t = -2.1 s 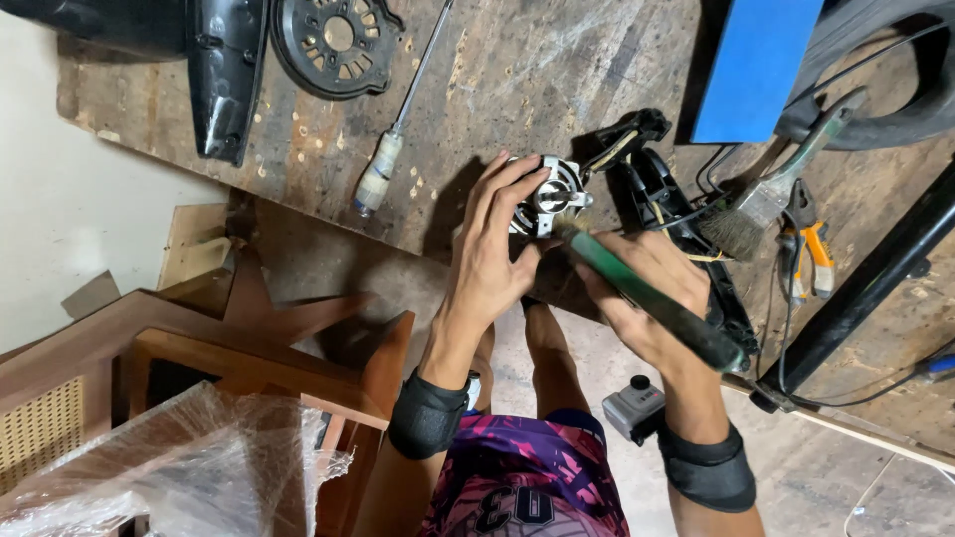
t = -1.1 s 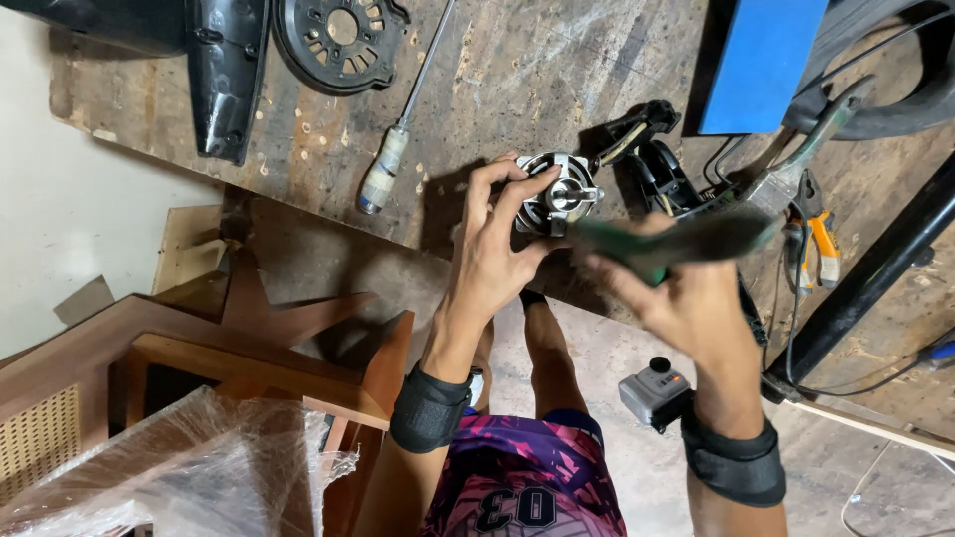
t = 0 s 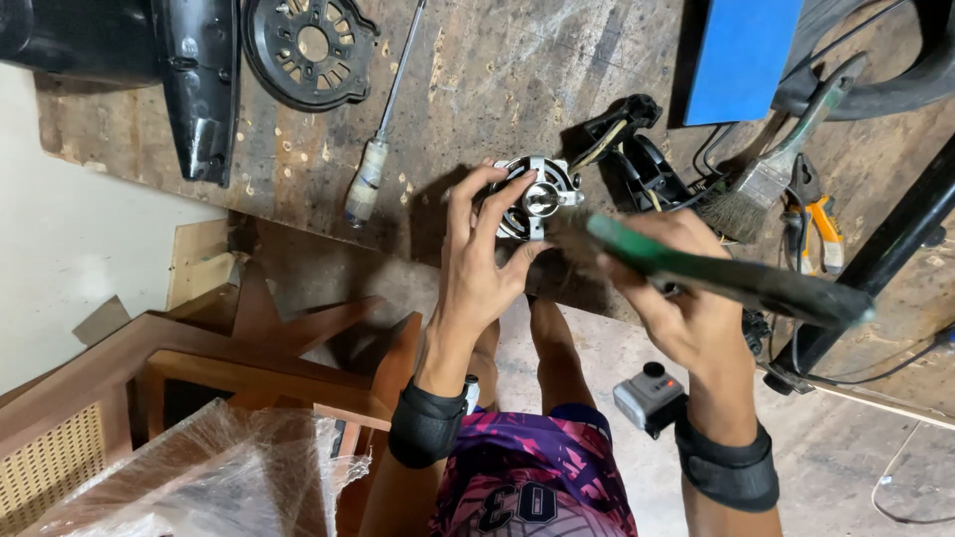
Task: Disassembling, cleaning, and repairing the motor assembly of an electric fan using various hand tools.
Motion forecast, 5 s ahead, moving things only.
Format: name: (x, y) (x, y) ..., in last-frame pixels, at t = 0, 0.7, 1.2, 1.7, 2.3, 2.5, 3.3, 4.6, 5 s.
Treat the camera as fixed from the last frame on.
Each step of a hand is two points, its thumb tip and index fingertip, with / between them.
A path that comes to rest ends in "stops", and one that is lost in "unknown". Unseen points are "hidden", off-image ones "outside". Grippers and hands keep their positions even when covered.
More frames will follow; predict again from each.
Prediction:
silver electric fan motor: (534, 198) (535, 204) (533, 201) (531, 202) (534, 203) (533, 206) (550, 222) (555, 227) (548, 231)
wide green-handled paintbrush: (679, 263) (624, 291) (701, 285) (715, 291) (660, 277) (662, 275) (810, 187) (945, 198) (945, 198)
left hand: (546, 245)/(529, 178) (541, 247)/(531, 187) (552, 246)/(525, 178) (548, 243)/(524, 177) (544, 242)/(527, 181) (543, 245)/(527, 180) (561, 258)/(533, 197) (577, 260)/(529, 222) (568, 261)/(529, 221)
right hand: (606, 268)/(612, 231) (584, 290)/(590, 254) (633, 276)/(654, 244) (634, 272)/(654, 251) (591, 278)/(598, 249) (595, 265)/(605, 241) (763, 203)/(812, 167) outside outside

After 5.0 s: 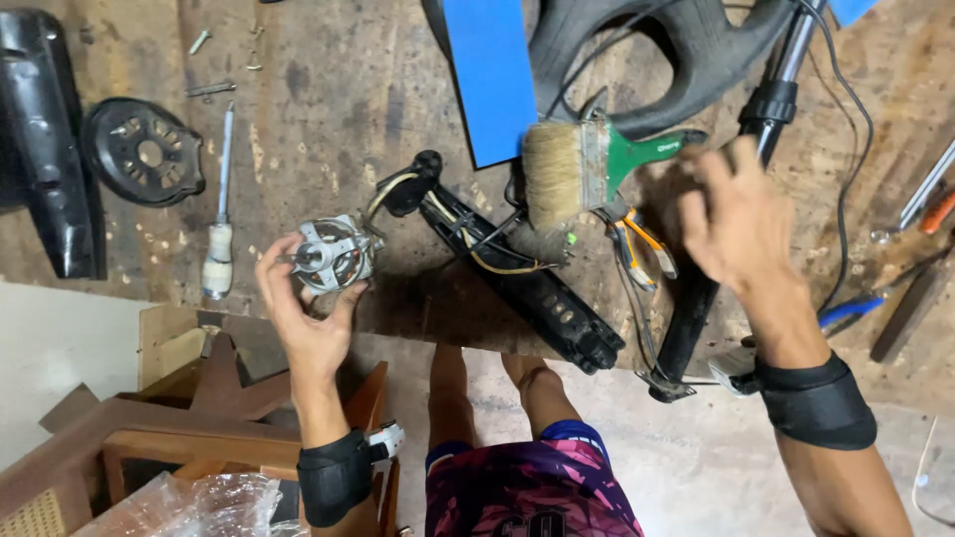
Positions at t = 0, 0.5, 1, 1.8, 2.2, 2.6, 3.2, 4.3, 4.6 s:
silver electric fan motor: (333, 255) (319, 263) (309, 254) (308, 249) (301, 244) (305, 249) (318, 251) (325, 250) (329, 248)
long blue box: (491, 72) (484, 42) (624, 7) (625, 82) stops
short black-handled screwdriver: hidden hidden hidden hidden hidden (417, 255) (349, 298) (356, 245) (363, 246)
left hand: (367, 279)/(307, 250) (353, 281)/(298, 252) (345, 276)/(286, 246) (345, 270)/(281, 242) (336, 268)/(275, 238) (346, 274)/(274, 240) (347, 283)/(286, 237) (358, 279)/(298, 240) (358, 279)/(303, 242)
right hand: (701, 183)/(703, 149) (469, 176)/(455, 125) (574, 128)/(578, 101) (523, 234)/(525, 185) (557, 233)/(547, 161) (404, 258)/(419, 236) (351, 295)/(330, 275) (332, 255)/(358, 236) (343, 253)/(366, 239)

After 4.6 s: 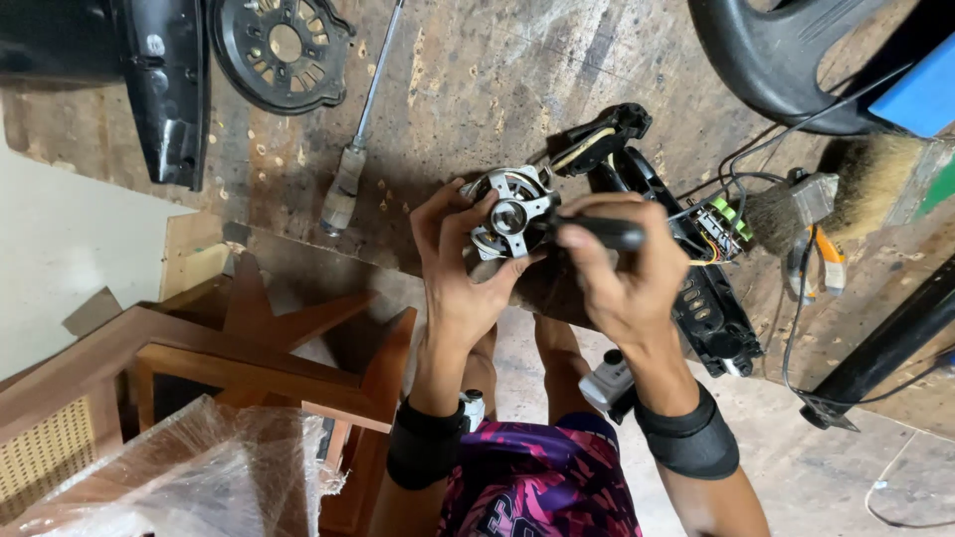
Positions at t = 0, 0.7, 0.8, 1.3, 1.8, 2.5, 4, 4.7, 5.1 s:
short black-handled screwdriver: (594, 230) (575, 257) (552, 275) (642, 236) (565, 279) (601, 279) (629, 254) (559, 283) (569, 279)
right hand: (568, 234)/(593, 221) (542, 265)/(577, 243) (532, 270)/(561, 257) (640, 237)/(652, 223) (534, 297)/(571, 258) (582, 290)/(617, 268) (616, 250)/(639, 238) (528, 289)/(565, 263) (538, 272)/(572, 258)

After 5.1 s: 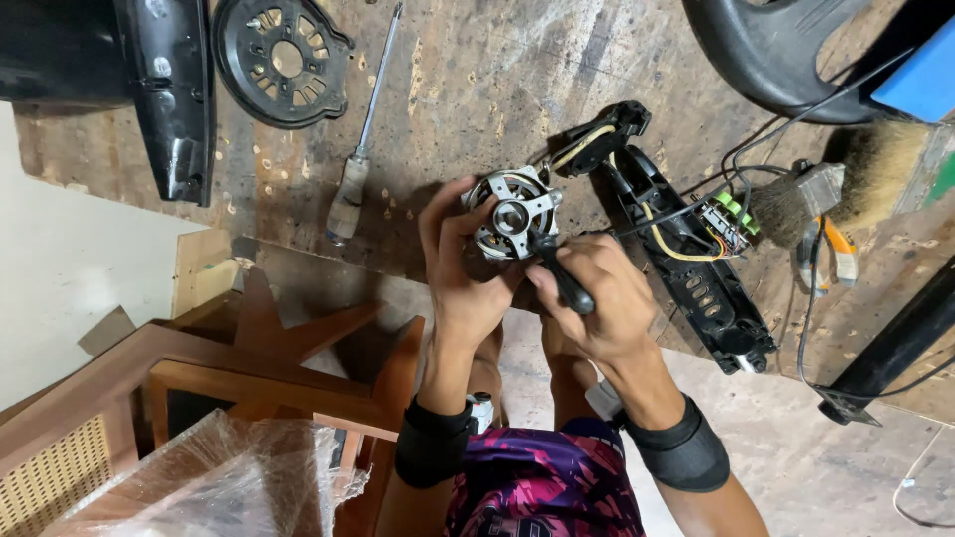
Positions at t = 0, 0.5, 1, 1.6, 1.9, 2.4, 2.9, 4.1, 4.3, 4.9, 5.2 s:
silver electric fan motor: (512, 215) (515, 213) (515, 213) (517, 218) (515, 217) (514, 230) (575, 278) (500, 190) (495, 171) (502, 183) (502, 184)
wide green-handled paintbrush: (918, 172) (918, 172) (918, 172) (918, 172) (918, 172) (918, 172) (918, 172) (612, 229) (597, 240) (620, 240) (625, 246)
short black-handled screwdriver: (561, 277) (631, 307) (565, 281) (570, 271) (555, 290) (773, 228) (730, 50) stops
left hand: (533, 247)/(490, 203) (549, 251)/(489, 204) (530, 250)/(495, 204) (542, 253)/(494, 210) (533, 250)/(494, 211) (544, 263)/(491, 222) (600, 301)/(548, 273) (518, 222)/(475, 194) (494, 218)/(470, 175) (511, 223)/(475, 181) (509, 227)/(478, 180)
right hand: (531, 271)/(563, 256) (611, 314)/(652, 296) (531, 285)/(573, 259) (540, 263)/(576, 256) (531, 304)/(567, 280) (800, 271)/(819, 267) (938, 156)/outside (590, 251)/(613, 223) (559, 237)/(575, 205) (587, 222)/(587, 210) (585, 224)/(594, 217)

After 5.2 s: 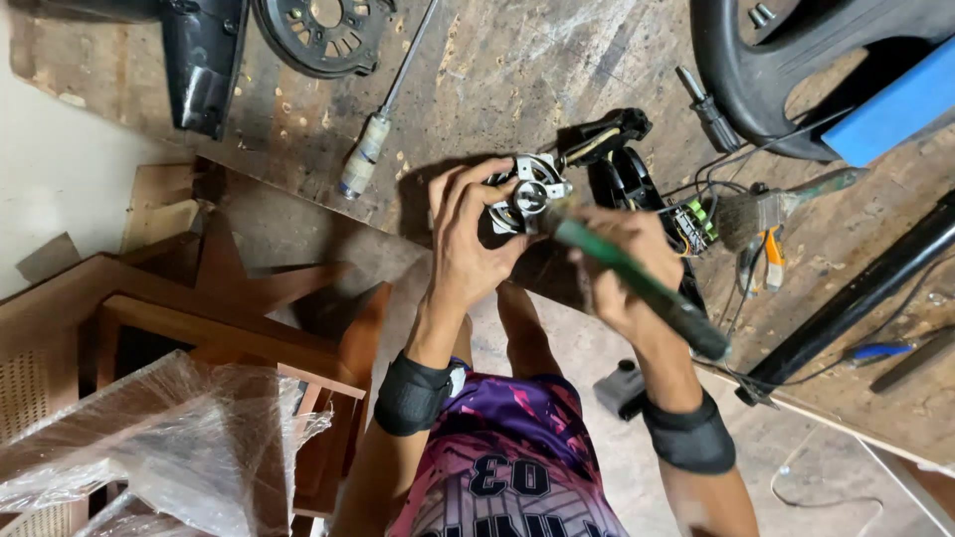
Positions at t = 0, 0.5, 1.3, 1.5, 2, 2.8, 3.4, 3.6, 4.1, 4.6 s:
wide green-handled paintbrush: (619, 265) (670, 283) (638, 273) (655, 259) (637, 262) (660, 290) (597, 283) (636, 266) (694, 273) (635, 272)
left hand: (523, 233)/(510, 191) (530, 233)/(509, 191) (516, 231)/(511, 184) (527, 231)/(512, 183) (529, 236)/(511, 186) (532, 235)/(509, 187) (528, 236)/(518, 190) (534, 235)/(518, 185) (544, 232)/(516, 179) (533, 236)/(515, 188)
right hand: (595, 244)/(604, 240) (612, 267)/(640, 255) (593, 263)/(604, 248) (595, 252)/(612, 240) (609, 238)/(618, 252) (606, 266)/(628, 256) (581, 259)/(596, 255) (588, 248)/(602, 242) (635, 275)/(660, 258) (589, 244)/(618, 230)

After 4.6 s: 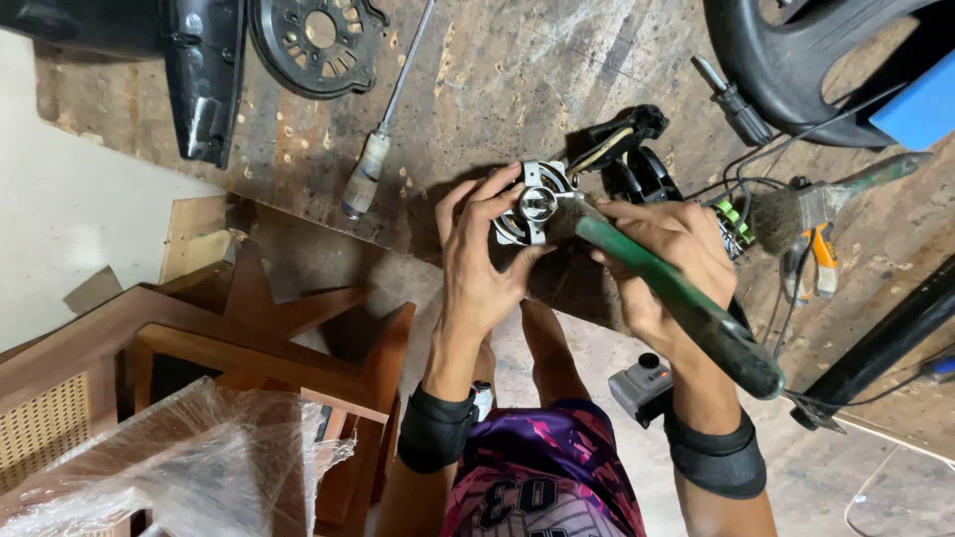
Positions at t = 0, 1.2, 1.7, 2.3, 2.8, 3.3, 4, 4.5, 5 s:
silver electric fan motor: (533, 203) (543, 192) (539, 195) (539, 193) (549, 206) (594, 236) (580, 240) (539, 200) (540, 201)
wide green-handled paintbrush: (649, 274) (748, 246) (720, 263) (718, 281) (800, 306) (784, 291) (774, 288) (709, 279) (681, 285)
left hand: (542, 243)/(515, 194) (564, 232)/(527, 177) (560, 235)/(524, 179) (558, 233)/(519, 172) (569, 219)/(521, 172) (549, 218)/(569, 193) (598, 263)/(542, 209) (556, 241)/(513, 174) (553, 227)/(503, 171)
right hand: (595, 248)/(624, 230) (701, 244)/(739, 234) (666, 255)/(710, 239) (664, 272)/(700, 260) (771, 300)/(807, 293) (760, 287)/(800, 290) (749, 282)/(786, 286) (661, 270)/(707, 249) (623, 275)/(655, 259)

